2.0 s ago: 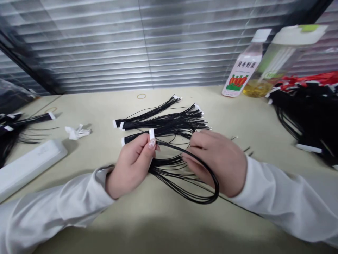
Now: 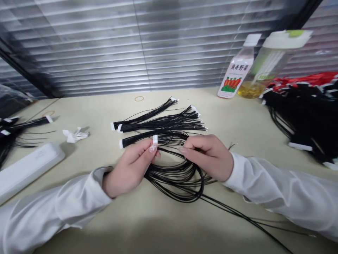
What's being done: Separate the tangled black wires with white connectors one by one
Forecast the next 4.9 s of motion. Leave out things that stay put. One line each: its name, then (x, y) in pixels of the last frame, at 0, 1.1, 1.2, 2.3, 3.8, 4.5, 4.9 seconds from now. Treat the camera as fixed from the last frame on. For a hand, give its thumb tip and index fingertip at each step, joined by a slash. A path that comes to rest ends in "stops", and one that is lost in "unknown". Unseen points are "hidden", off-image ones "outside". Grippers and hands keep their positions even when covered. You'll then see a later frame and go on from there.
looped black wire bundle with white connector: (173, 179) (175, 178) (175, 178) (175, 178) (176, 181) (180, 185) (183, 188)
left hand: (156, 147)/(157, 159) (155, 146)/(154, 159) (155, 146)/(155, 159) (157, 146)/(156, 158) (158, 151)/(158, 162) (159, 159)/(159, 166) (161, 161)/(158, 171)
right hand: (181, 150)/(191, 160) (181, 148)/(191, 160) (182, 148)/(192, 159) (181, 148)/(194, 159) (178, 149)/(182, 157) (179, 149)/(181, 159) (176, 153)/(176, 158)

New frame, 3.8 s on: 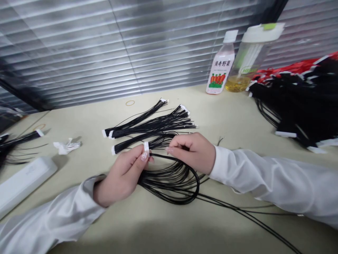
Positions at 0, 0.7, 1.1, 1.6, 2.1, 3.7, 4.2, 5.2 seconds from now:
looped black wire bundle with white connector: (168, 181) (172, 184) (174, 187) (176, 188) (176, 189) (167, 172) (166, 172) (164, 166)
left hand: (148, 154)/(149, 164) (149, 162)/(150, 169) (151, 164)/(149, 173) (152, 165)/(153, 172) (152, 165)/(151, 173) (137, 151)/(143, 157) (137, 149)/(143, 156) (140, 142)/(146, 152)
right hand: (167, 150)/(173, 156) (168, 149)/(171, 158) (166, 154)/(167, 158) (166, 154)/(166, 159) (166, 154)/(165, 160) (159, 171)/(161, 176) (167, 160)/(172, 166) (195, 148)/(195, 152)

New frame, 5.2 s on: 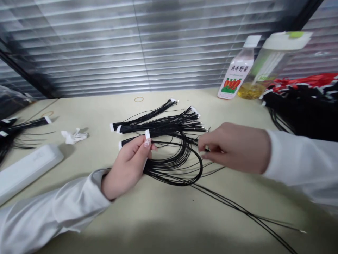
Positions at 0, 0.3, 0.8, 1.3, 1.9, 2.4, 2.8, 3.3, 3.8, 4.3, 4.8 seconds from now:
looped black wire bundle with white connector: (172, 168) (174, 168) (175, 175) (176, 176) (177, 179) (178, 181) (178, 181) (181, 189) (182, 194) stops
left hand: (151, 141)/(154, 151) (152, 141)/(155, 151) (155, 147)/(157, 158) (155, 147)/(157, 158) (158, 150)/(159, 161) (158, 152)/(159, 162) (159, 152)/(160, 162) (162, 159)/(160, 168) (163, 163)/(162, 172) stops
right hand: (205, 152)/(205, 156) (210, 124)/(209, 125) (200, 129)/(197, 125) (206, 125)/(202, 123) (202, 114)/(197, 110) (223, 95)/(221, 97) (185, 143)/(188, 153) (188, 160)/(173, 158) (179, 159)/(179, 164) (178, 157)/(179, 163) (180, 156)/(185, 163)

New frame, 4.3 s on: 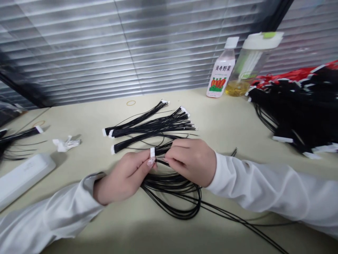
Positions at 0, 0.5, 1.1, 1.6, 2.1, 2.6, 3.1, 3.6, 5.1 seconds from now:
looped black wire bundle with white connector: (172, 191) (172, 193) (172, 193) (171, 191) (168, 196) (170, 201) (163, 182) (158, 189) (168, 191)
left hand: (152, 161)/(153, 170) (153, 161)/(152, 172) (153, 160)/(151, 172) (154, 160)/(151, 171) (152, 158)/(148, 173) (155, 160)/(150, 176) (143, 152)/(146, 160) (130, 156)/(138, 160) (143, 161)/(143, 166)
right hand: (167, 156)/(169, 162) (168, 155)/(174, 162) (170, 155)/(174, 161) (162, 157)/(175, 164) (165, 169)/(172, 169) (165, 165)/(172, 166) (170, 162)/(170, 141) (157, 182)/(167, 191) (156, 188)/(162, 183)

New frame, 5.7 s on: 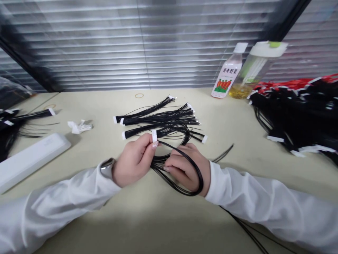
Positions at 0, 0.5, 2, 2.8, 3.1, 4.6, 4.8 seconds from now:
looped black wire bundle with white connector: (175, 172) (172, 156) (175, 175) stops
left hand: (155, 145)/(155, 151) (151, 136)/(154, 142) (161, 148)/(161, 156) (161, 150)/(161, 156) stops
right hand: (168, 167)/(168, 170) (198, 123)/(196, 127) (178, 142)/(180, 148) (178, 145)/(181, 152) stops

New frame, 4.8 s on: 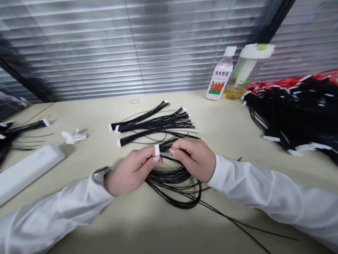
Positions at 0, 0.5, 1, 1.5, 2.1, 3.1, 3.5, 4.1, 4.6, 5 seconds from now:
looped black wire bundle with white connector: (174, 184) (174, 186) (172, 183) (171, 183) (173, 183) (171, 178) (169, 172) (167, 168) (169, 168) (170, 168)
left hand: (158, 159)/(158, 165) (159, 159)/(159, 164) (158, 149)/(151, 161) (155, 147)/(150, 160) (157, 150)/(150, 162) (157, 146)/(149, 160) (149, 141)/(145, 154) (146, 139)/(144, 151) (146, 140)/(144, 152) (150, 141)/(147, 155)
right hand: (173, 150)/(176, 157) (172, 152)/(174, 157) (170, 153)/(171, 158) (171, 154)/(175, 162) (172, 151)/(174, 159) (170, 159)/(172, 146) (173, 161)/(191, 168) (167, 170)/(169, 171) (175, 153)/(178, 155) (197, 115)/(189, 109)

